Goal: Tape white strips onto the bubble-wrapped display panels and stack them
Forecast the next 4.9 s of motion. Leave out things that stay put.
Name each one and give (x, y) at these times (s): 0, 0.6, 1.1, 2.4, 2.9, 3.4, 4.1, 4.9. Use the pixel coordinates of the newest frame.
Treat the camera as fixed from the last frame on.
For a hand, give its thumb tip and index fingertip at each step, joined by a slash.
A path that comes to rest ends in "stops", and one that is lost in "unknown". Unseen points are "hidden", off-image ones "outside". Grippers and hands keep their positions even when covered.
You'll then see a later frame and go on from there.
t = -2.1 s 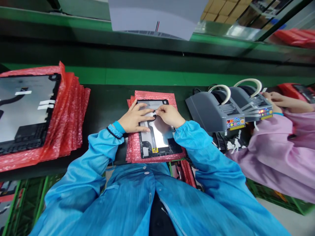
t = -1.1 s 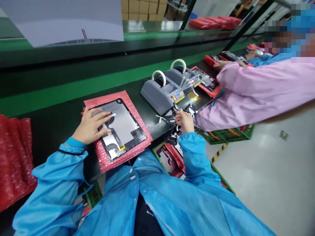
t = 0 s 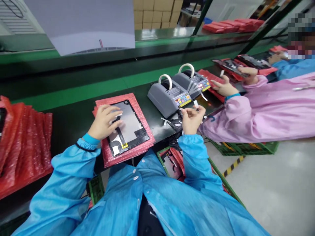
white tape strip: (183, 109) (133, 116) (135, 118) (138, 120) stops
white tape strip: (196, 104) (142, 99) (142, 102) (144, 107) (136, 113) (136, 116) (137, 117) (135, 120)
left hand: (124, 119)/(125, 113) (132, 114)/(129, 118) (135, 116)/(133, 119) (131, 115)/(130, 114) (134, 113)/(132, 116) (134, 115)/(132, 120) (136, 118)/(131, 118) (106, 127)/(108, 129)
right hand: (180, 108)/(192, 107) (136, 113)/(143, 103) (136, 114)/(144, 105) (142, 111)/(147, 109) (138, 111)/(141, 113) (138, 115)/(140, 116) (137, 116)/(142, 116) unknown

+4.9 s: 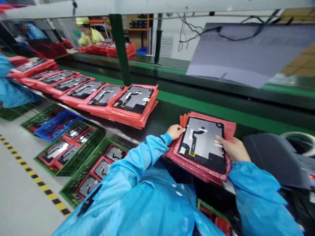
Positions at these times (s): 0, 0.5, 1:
left hand: (185, 130)/(183, 132) (177, 146)/(177, 145) (109, 151)/(111, 155)

